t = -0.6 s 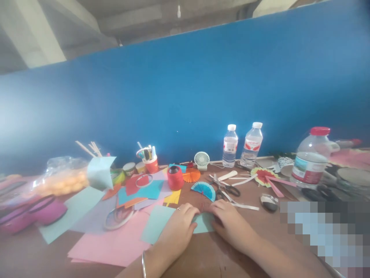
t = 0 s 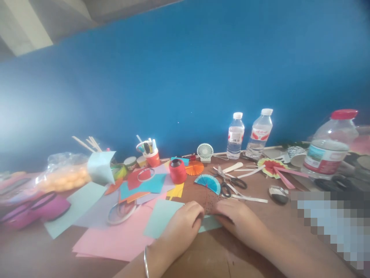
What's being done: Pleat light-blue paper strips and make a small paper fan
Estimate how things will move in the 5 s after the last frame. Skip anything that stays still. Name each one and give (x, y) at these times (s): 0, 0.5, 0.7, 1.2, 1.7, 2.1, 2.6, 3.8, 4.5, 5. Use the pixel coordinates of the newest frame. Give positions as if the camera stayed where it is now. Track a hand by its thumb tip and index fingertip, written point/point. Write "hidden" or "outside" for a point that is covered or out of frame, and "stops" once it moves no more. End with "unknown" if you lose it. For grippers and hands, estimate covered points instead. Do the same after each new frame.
light-blue paper strip: (209, 223) (208, 224) (210, 222) (212, 222) (213, 230) (212, 232) (210, 226) (218, 233) (219, 234) (218, 238)
left hand: (197, 219)/(202, 220) (207, 218)/(206, 215) (208, 221)/(206, 213) (204, 212)/(202, 211) (211, 222)/(210, 220) (209, 217)/(209, 220) (204, 213)/(202, 217) (206, 214)/(207, 224) (206, 216)/(207, 218) (209, 219)/(208, 226)
right hand: (216, 215)/(215, 218) (215, 217)/(212, 215) (214, 214)/(211, 216) (216, 212)/(216, 218) (214, 220)/(212, 224) (215, 219)/(214, 226) (218, 212)/(218, 216) (215, 218)/(213, 220) (216, 218)/(215, 224) (217, 222)/(215, 227)

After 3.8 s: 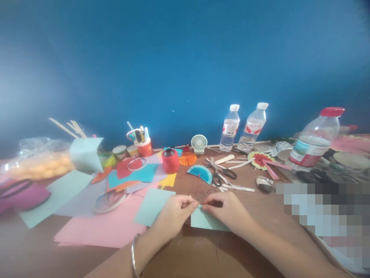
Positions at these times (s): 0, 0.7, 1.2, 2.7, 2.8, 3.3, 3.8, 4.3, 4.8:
light-blue paper strip: (207, 219) (208, 220) (207, 224) (200, 210) (197, 208) (203, 210) (204, 218) stops
left hand: (197, 202)/(197, 211) (197, 204)/(198, 206) (199, 207)/(198, 213) (193, 200)/(190, 205) (192, 198)/(189, 203) (190, 201)/(189, 206) (194, 207)/(197, 211) (195, 210)/(199, 212) (189, 224)/(190, 221)
right hand: (206, 206)/(203, 208) (206, 206)/(205, 212) (208, 210)/(205, 214) (211, 196)/(212, 205) (213, 191)/(210, 197) (213, 200)/(213, 205) (213, 204)/(213, 210) (211, 206)/(205, 209) (212, 206)/(205, 211)

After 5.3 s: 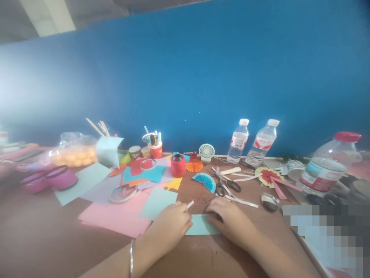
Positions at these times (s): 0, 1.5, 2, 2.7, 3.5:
right hand: (214, 217)/(212, 219) (215, 220)/(217, 222) (215, 216)/(208, 221) (228, 218)/(220, 222) (218, 217)/(216, 220)

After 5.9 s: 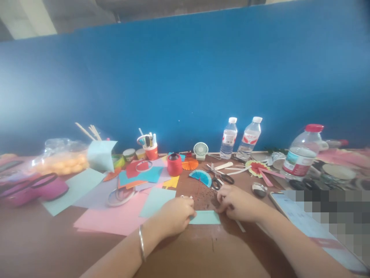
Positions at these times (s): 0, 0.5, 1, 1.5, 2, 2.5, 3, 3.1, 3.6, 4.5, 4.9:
left hand: (190, 216)/(187, 223) (192, 211)/(195, 215) (189, 216)/(192, 222) (184, 221)/(188, 228) (189, 215)/(193, 218) (189, 227)/(196, 227) (187, 217)/(192, 220) (189, 218)/(192, 220) (190, 210)/(193, 212) (197, 209)/(196, 210) (195, 208)/(196, 213)
right hand: (232, 211)/(221, 216) (214, 212)/(213, 214) (216, 214)/(216, 221) (216, 215)/(224, 220) (217, 216)/(216, 217) (222, 221)/(216, 225) unknown

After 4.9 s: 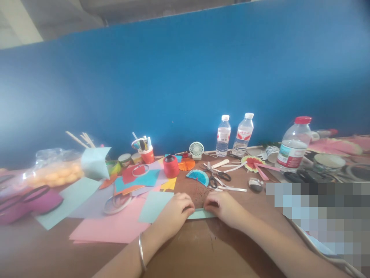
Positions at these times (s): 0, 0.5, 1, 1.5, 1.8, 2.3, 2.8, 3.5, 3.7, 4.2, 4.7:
left hand: (193, 209)/(194, 214) (186, 210)/(187, 214) (188, 220)/(195, 211) (194, 211)/(188, 213) (188, 211)/(192, 213) (184, 223)/(191, 223) (184, 216)/(185, 221) (183, 224)/(188, 227) (184, 225)/(192, 227) (191, 220)/(188, 221) (187, 220)/(185, 225)
right hand: (208, 207)/(207, 211) (211, 207)/(206, 213) (214, 213)/(213, 217) (211, 210)/(213, 212) (213, 210)/(212, 211) (216, 215)/(216, 220) (215, 213)/(221, 217) unknown

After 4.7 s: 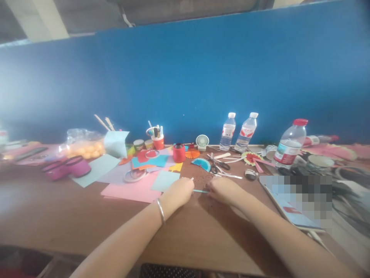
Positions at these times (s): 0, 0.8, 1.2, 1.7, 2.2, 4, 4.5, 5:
light-blue paper strip: (201, 192) (201, 189) (204, 179) (205, 186) (203, 183) (198, 195) (198, 196) (202, 188)
left hand: (190, 192)/(188, 196) (196, 189)/(199, 190) (200, 183)/(201, 184) (201, 192)/(205, 187) (202, 183)/(203, 179) unknown
right hand: (211, 194)/(215, 193) (208, 188)/(210, 190) (206, 176)/(207, 178) (209, 171)/(210, 183) (203, 177)/(205, 185) (207, 181)/(203, 182) (206, 184)/(203, 187) (208, 181)/(205, 181)

